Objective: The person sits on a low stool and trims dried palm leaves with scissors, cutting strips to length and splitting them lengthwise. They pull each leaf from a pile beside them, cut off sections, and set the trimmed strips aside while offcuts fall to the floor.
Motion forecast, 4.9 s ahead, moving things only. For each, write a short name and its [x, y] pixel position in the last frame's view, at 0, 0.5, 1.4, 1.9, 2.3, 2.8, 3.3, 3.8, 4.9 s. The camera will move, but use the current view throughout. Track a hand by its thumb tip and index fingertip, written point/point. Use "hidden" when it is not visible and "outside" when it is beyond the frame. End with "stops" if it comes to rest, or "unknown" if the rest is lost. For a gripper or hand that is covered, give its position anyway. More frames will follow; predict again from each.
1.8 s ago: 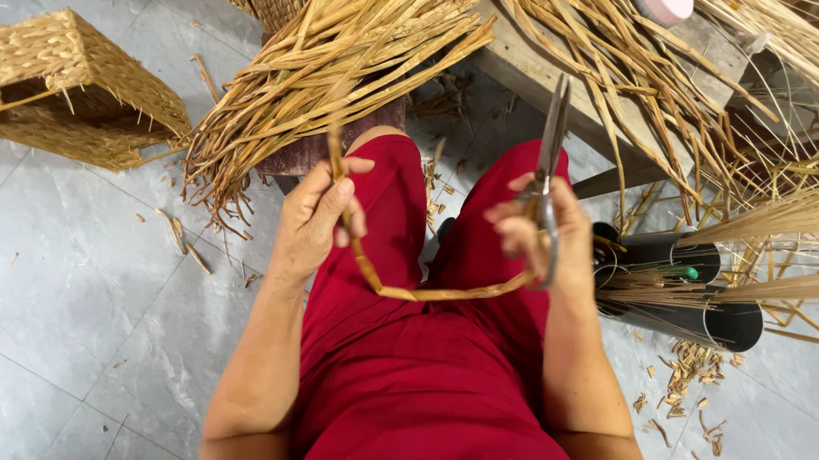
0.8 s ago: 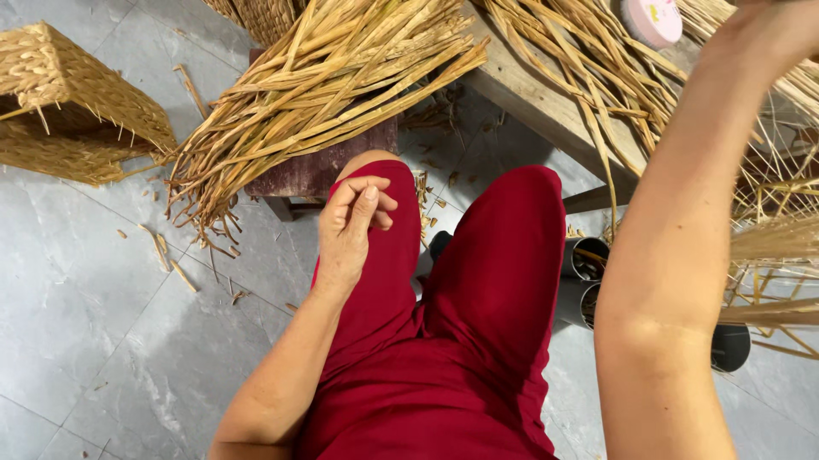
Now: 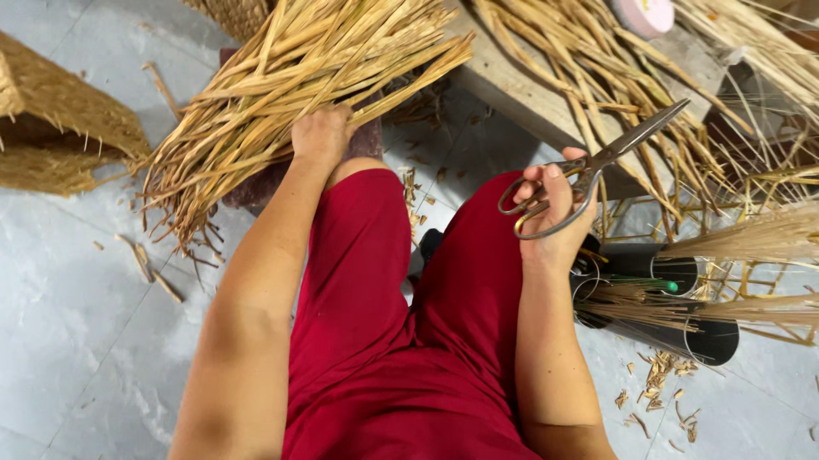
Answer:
large metal scissors: [594, 166] [593, 161] [485, 239] [546, 232] [535, 216] [459, 261] [457, 268] [464, 253] [488, 210]
dried palm leaf strip: [358, 115] [419, 114] [401, 348] [416, 294] [441, 257] [406, 281] [413, 278] [422, 282] [246, 220]
left hand: [359, 126]/[352, 116] [417, 130]/[413, 119] [454, 274]/[442, 249] [439, 262]/[445, 243] [444, 261]/[442, 253] [422, 236]/[428, 226] [427, 237]/[428, 229] [442, 236]/[439, 237] [350, 289]/[367, 271]
right hand: [554, 167]/[567, 153] [551, 161]/[569, 146] [435, 296]/[457, 224] [478, 269]/[513, 214] [467, 258]/[504, 208] [422, 301]/[458, 234] [418, 304]/[452, 236] [430, 290]/[452, 239] [458, 231]/[465, 207]

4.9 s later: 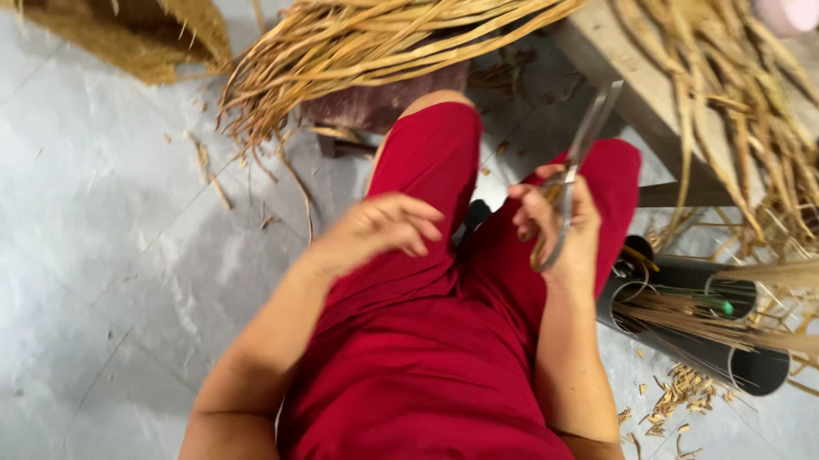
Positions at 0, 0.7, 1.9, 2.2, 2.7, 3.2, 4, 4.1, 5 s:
large metal scissors: [567, 179] [559, 161] [536, 180] [525, 189] [574, 202] [623, 203] [542, 179] [552, 157] [815, 216]
dried palm leaf strip: [326, 132] [334, 133] [399, 150] [277, 119] [414, 191] [432, 165] [418, 208] [439, 219] [722, 150]
left hand: [407, 225]/[426, 213] [327, 116]/[336, 125] [316, 95]/[346, 96] [80, 24]/outside [434, 119]/[454, 103] [449, 162]/[462, 142] [538, 178]/[552, 185] [581, 191]/[596, 198] [533, 24]/[569, 28]
right hand: [529, 194]/[542, 172] [523, 183]/[534, 159] [509, 211]/[524, 180] [515, 208]/[534, 177] [540, 240]/[574, 181] [581, 238]/[617, 177] [466, 221]/[493, 177] [470, 213]/[476, 179] [776, 186]/outside

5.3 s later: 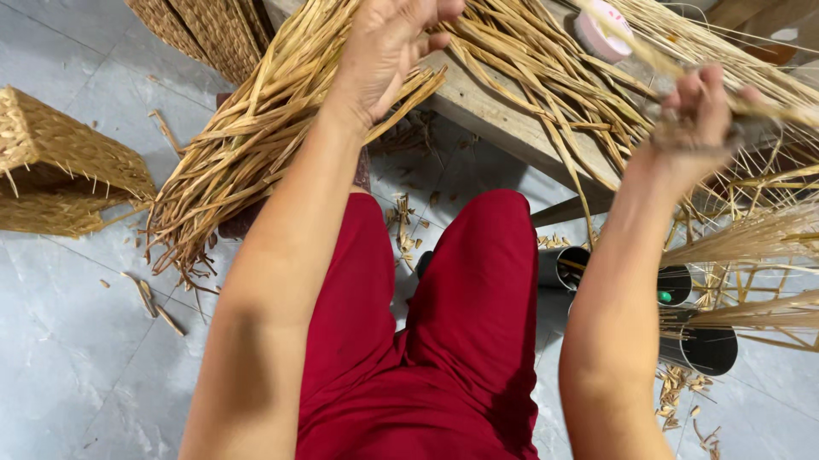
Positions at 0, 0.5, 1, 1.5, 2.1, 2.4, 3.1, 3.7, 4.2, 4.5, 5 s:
large metal scissors: [717, 128] [603, 182] [607, 201] [666, 239] [496, 241] [486, 265] [460, 276] [502, 254] [660, 259] [547, 258] [490, 257]
dried palm leaf strip: hidden [369, 136] [404, 108] [510, 238] [441, 272] [391, 316] [418, 292] [442, 276] [475, 267] [369, 302] [326, 351]
left hand: [426, 11]/outside [372, 159]/[379, 155] [406, 123]/[405, 113] [487, 256]/[506, 234] [444, 279]/[442, 243] [427, 254]/[435, 242] [432, 261]/[424, 253] [445, 274]/[437, 261] [365, 252]/[390, 252] [212, 235]/[228, 208] [328, 271]/[345, 250]
right hand: [704, 90]/[718, 90] [592, 166]/[581, 162] [577, 191]/[586, 182] [606, 236]/[619, 213] [434, 284]/[454, 243] [437, 299]/[467, 242] [423, 312]/[447, 250] [440, 289]/[469, 247] [592, 253]/[625, 228] [519, 255]/[536, 224] [476, 302]/[479, 232]

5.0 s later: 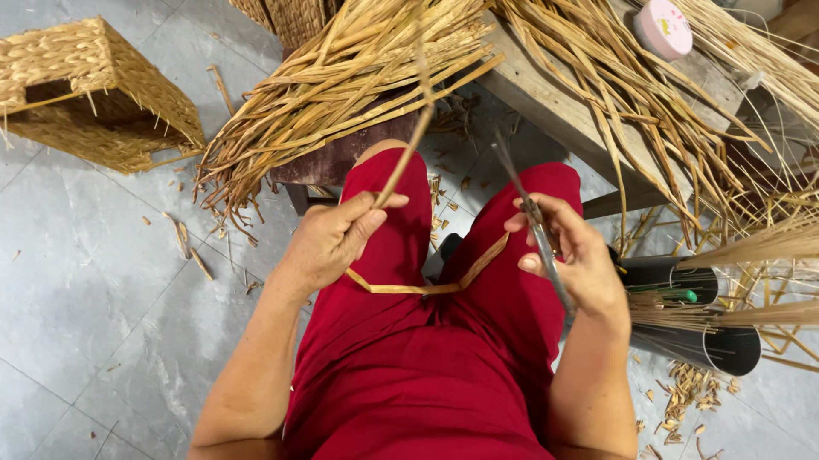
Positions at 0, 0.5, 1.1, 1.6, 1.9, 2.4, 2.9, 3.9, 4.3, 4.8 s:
large metal scissors: [535, 224] [551, 200] [544, 191] [804, 226] [775, 209] [741, 190] [672, 188] [634, 210] [504, 258] [505, 243]
dried palm leaf strip: [371, 287] [364, 288] [404, 284] [621, 173] hidden hidden hidden hidden hidden hidden
dried palm leaf strip: [381, 119] [381, 119] [381, 119] [381, 119] [381, 119] [417, 108] [401, 120] [448, 296] [418, 318] [420, 293]
left hand: [383, 212]/[400, 197] [391, 234]/[393, 216] [439, 246]/[435, 239] [423, 197]/[416, 191] [465, 9]/[464, 3] [416, 134]/[425, 129] [397, 132]/[395, 121] [459, 271]/[464, 254] [476, 218]/[480, 203] [464, 220]/[466, 203]
right hand: [516, 265]/[526, 200] [541, 248]/[544, 182] [491, 240]/[513, 191] outside/[815, 198] unknown

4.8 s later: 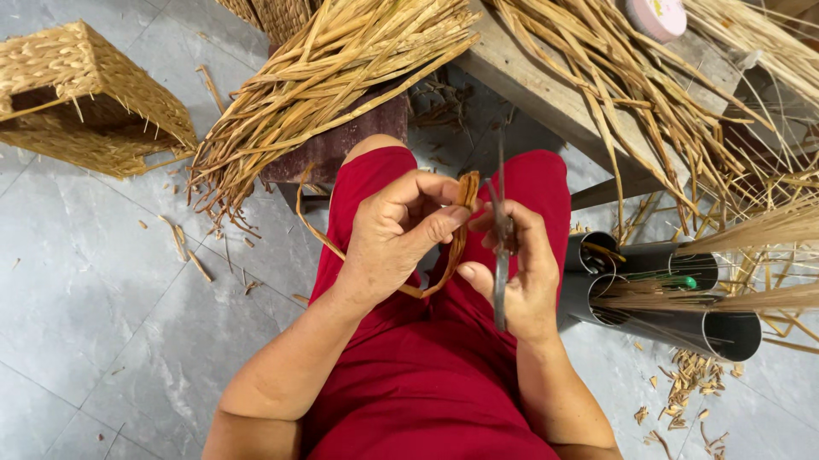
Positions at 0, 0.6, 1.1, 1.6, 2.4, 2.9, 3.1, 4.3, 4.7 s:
large metal scissors: [500, 236] [484, 231] [484, 235] [521, 223] [653, 224] [544, 213] [521, 224] [544, 192] [799, 205]
dried palm leaf strip: [412, 291] [413, 293] [414, 294] [375, 278] [430, 234] [384, 291] [386, 292] [465, 236] [575, 165]
left hand: [457, 214]/[459, 197] [459, 219]/[453, 202] [463, 218]/[455, 202] [476, 226]/[469, 211] [257, 154]/[287, 140] [351, 195]/[366, 179] [376, 217]/[381, 196] [464, 255]/[457, 243] [397, 180]/[397, 169]
right hand: [458, 268]/[498, 206] [447, 269]/[484, 210] [446, 273]/[481, 221] [472, 247]/[500, 211] [598, 221]/[629, 194] [519, 259]/[539, 194] [516, 277]/[512, 206] [478, 226]/[510, 184] outside

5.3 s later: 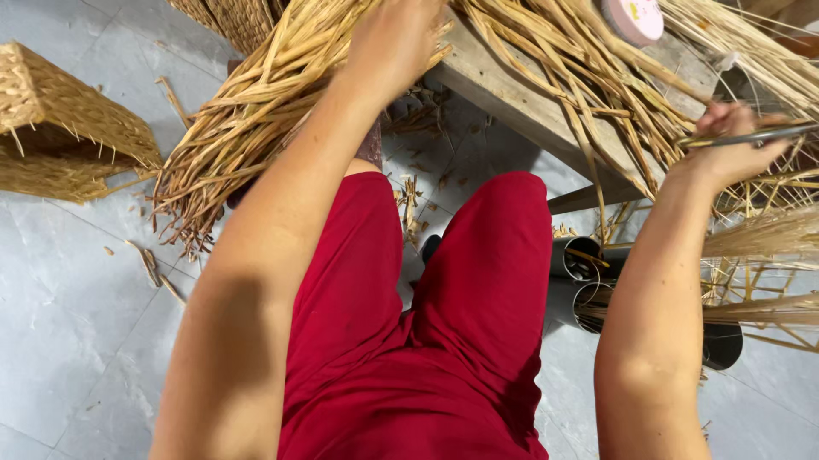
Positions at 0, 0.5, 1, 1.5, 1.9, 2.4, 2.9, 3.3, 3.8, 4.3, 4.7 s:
large metal scissors: [755, 137] [724, 179] [625, 192] [562, 230] [492, 259] [548, 240] [502, 246] [457, 262] [457, 262] [496, 240] [665, 258]
dried palm leaf strip: [342, 125] [348, 123] [467, 191] [432, 295] [401, 303] [432, 264] [408, 293] [412, 289] [415, 297] [428, 265] [505, 263]
left hand: [438, 27]/[433, 20] [348, 145]/[360, 136] [451, 210]/[459, 208] [409, 303]/[411, 284] [453, 252]/[459, 232] [444, 264]/[446, 251] [435, 248]/[432, 241] [430, 240]/[429, 234] [433, 237]/[429, 236] [445, 252]/[437, 246] [455, 285]/[472, 286]
right hand: [749, 111]/[769, 105] [701, 161]/[715, 167] [578, 195]/[602, 184] [485, 251]/[520, 216] [441, 278]/[472, 240] [472, 267]/[513, 226] [459, 276]/[482, 212] [422, 299]/[447, 235] [424, 304]/[445, 243] [440, 275]/[466, 234] [608, 246]/[634, 227]

